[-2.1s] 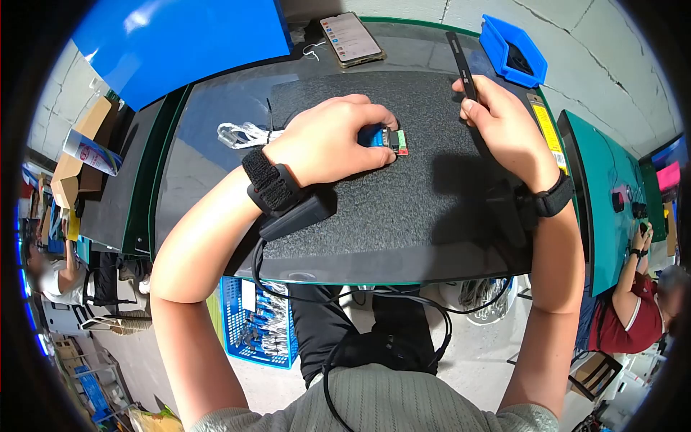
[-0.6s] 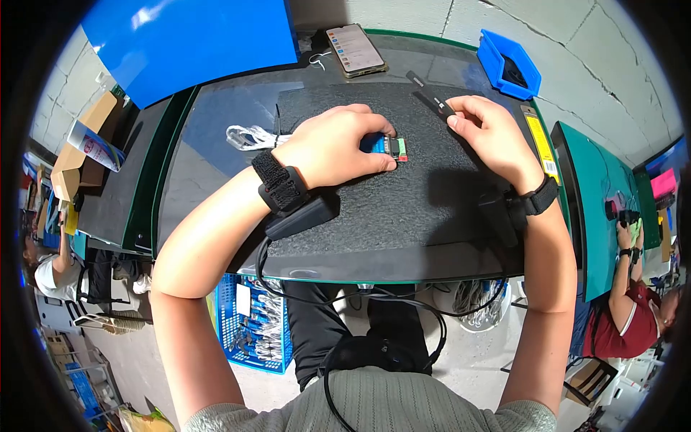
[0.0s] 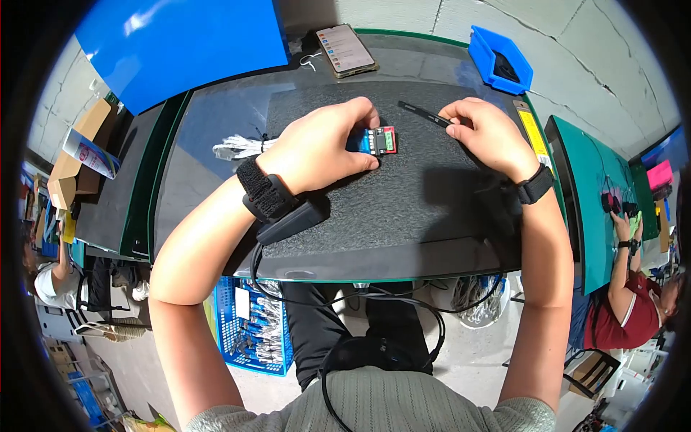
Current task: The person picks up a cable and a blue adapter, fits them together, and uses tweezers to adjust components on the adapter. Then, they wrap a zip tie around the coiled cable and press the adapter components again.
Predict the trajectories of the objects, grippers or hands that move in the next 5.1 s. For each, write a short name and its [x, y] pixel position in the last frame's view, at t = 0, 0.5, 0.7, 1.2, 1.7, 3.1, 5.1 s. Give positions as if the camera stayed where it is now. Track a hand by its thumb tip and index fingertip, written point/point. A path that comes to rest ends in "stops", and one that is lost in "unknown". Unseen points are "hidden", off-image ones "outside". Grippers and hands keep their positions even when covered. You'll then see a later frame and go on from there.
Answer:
blue adapter with coiled silver cable: [361, 141] [361, 119] [365, 119] [368, 126] [364, 130] hidden [361, 125]
black tweezers: [430, 116] [490, 91] [492, 101] [490, 102] [480, 106] [485, 106] [484, 111]
left hand: [369, 166]/[368, 131] [386, 145]/[385, 97] [388, 145]/[389, 100] [389, 153]/[392, 108] [388, 154]/[391, 112] unknown
right hand: [449, 130]/[446, 118] [466, 99]/[482, 81] [465, 112]/[481, 91] [456, 115]/[468, 92] [445, 119]/[453, 100] [450, 118]/[456, 99] [448, 126]/[450, 112]

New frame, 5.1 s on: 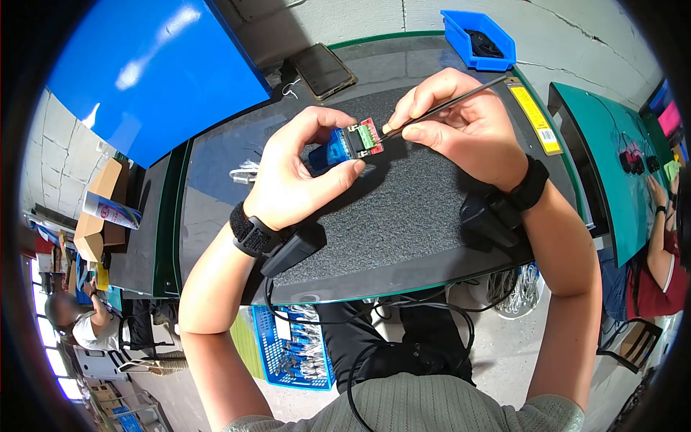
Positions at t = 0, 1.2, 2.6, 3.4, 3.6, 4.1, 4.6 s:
blue adapter with coiled silver cable: [329, 151] [350, 163] [353, 158] [348, 158] [347, 159] [347, 159] [337, 142]
black tweezers: [444, 106] [425, 97] [417, 107] [427, 81] hidden hidden hidden
left hand: [359, 168]/[349, 125] [345, 166]/[343, 148] [341, 160]/[345, 144] [346, 176]/[347, 143] [337, 178]/[340, 141] [335, 176]/[334, 154] [318, 163]/[313, 121]
right hand: [409, 132]/[407, 117] [401, 121]/[399, 101] [398, 131]/[394, 119] [408, 102]/[410, 94] [425, 92]/[430, 90] [390, 154]/[376, 112] [360, 155]/[357, 124]

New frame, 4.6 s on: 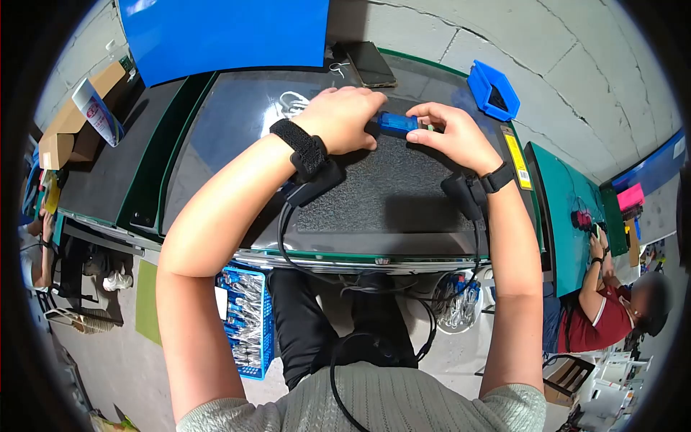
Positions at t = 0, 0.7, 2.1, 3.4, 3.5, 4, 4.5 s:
blue adapter with coiled silver cable: [393, 123] [390, 118] [389, 126] [412, 121] [416, 126] [406, 132] [406, 124]
left hand: [372, 133]/[382, 100] [348, 115]/[346, 102] [320, 121]/[323, 103] [347, 108]/[338, 91] [353, 115]/[342, 98] [373, 140]/[364, 117] [382, 136]/[364, 116]
right hand: [410, 140]/[409, 117] [422, 108]/[409, 105] [410, 145]/[406, 116] [430, 145]/[423, 117] [436, 152]/[426, 122] [403, 153]/[399, 112] [411, 146]/[408, 115]

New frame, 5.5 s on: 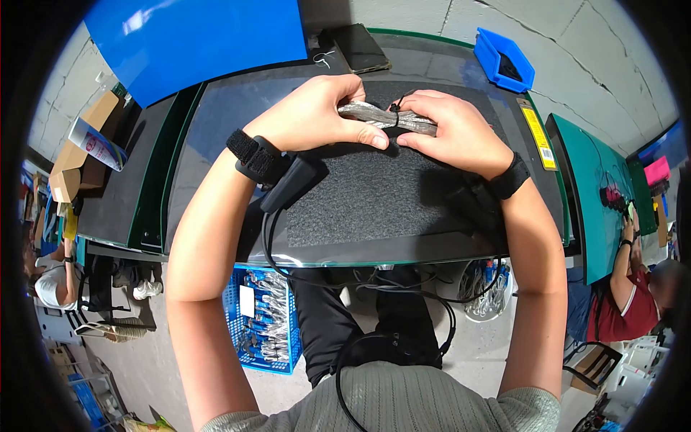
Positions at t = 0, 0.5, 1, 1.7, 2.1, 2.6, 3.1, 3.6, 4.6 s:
blue adapter with coiled silver cable: [397, 118] [393, 117] [395, 119] [394, 120] [395, 118] [396, 125] [427, 131] [408, 125] [388, 99]
left hand: [383, 151]/[344, 115] [362, 54]/[357, 116] [377, 62]/[353, 124] [380, 62]/[349, 122] [374, 60]/[344, 119] [377, 145]/[374, 112] [359, 124]/[369, 96] [391, 161]/[388, 117] [378, 117]/[375, 92]
right hand: [405, 140]/[398, 106] [405, 134]/[402, 111] [402, 141]/[398, 106] [403, 142]/[396, 110] [400, 143]/[394, 105] [402, 146]/[392, 108] [444, 153]/[437, 125] [423, 130]/[415, 113] [427, 115]/[424, 83]

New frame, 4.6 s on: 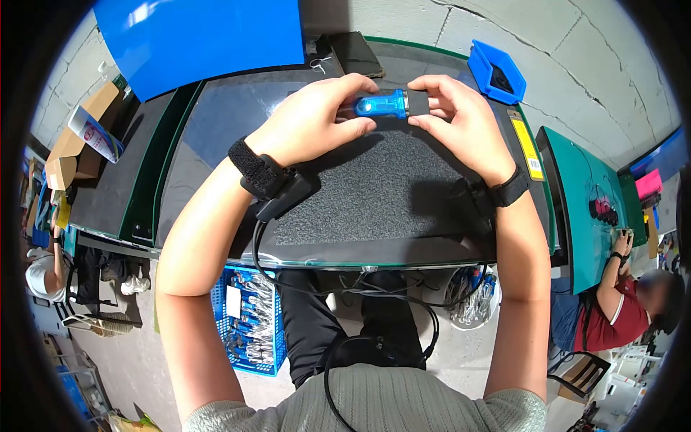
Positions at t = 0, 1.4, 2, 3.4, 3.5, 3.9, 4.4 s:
left hand: [368, 123]/[366, 99] [376, 112]/[377, 82] [368, 123]/[370, 102] [374, 130]/[379, 97] [374, 130]/[379, 97] [374, 125]/[378, 90] [381, 120]/[378, 81]
right hand: [415, 123]/[414, 92] [416, 110]/[412, 78] [409, 123]/[407, 87] [408, 131]/[407, 93] [409, 131]/[407, 93] [408, 124]/[408, 81] [414, 115]/[418, 68]

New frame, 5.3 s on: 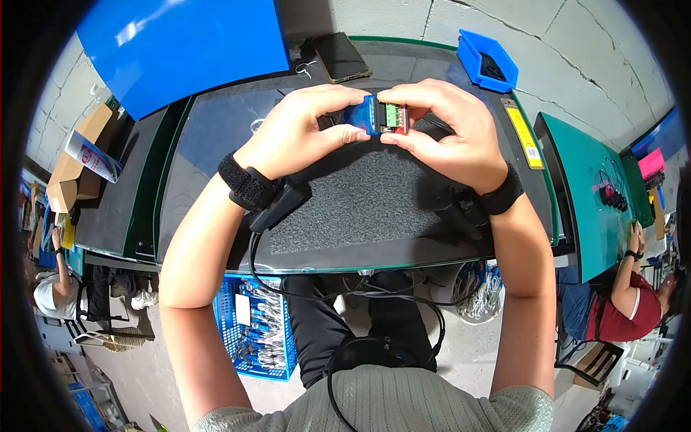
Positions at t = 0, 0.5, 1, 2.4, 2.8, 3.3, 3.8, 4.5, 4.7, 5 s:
blue adapter with coiled silver cable: [364, 114] [358, 141] [359, 144] [358, 116] [359, 110] [369, 110] [365, 111] [366, 90] stops
left hand: [363, 139]/[369, 100] [351, 146]/[366, 132] [352, 148]/[368, 131] [347, 128]/[366, 98] [353, 122]/[368, 89] [359, 108]/[362, 113] [358, 100]/[359, 122] [309, 57]/[321, 47] [323, 75]/[325, 68] [342, 118]/[332, 83]
right hand: [389, 135]/[379, 99] [378, 157]/[354, 127] [377, 160]/[356, 135] [389, 131]/[389, 103] [402, 123]/[394, 102] [391, 132]/[385, 64] [390, 134]/[378, 78] [403, 87]/[402, 68] stops

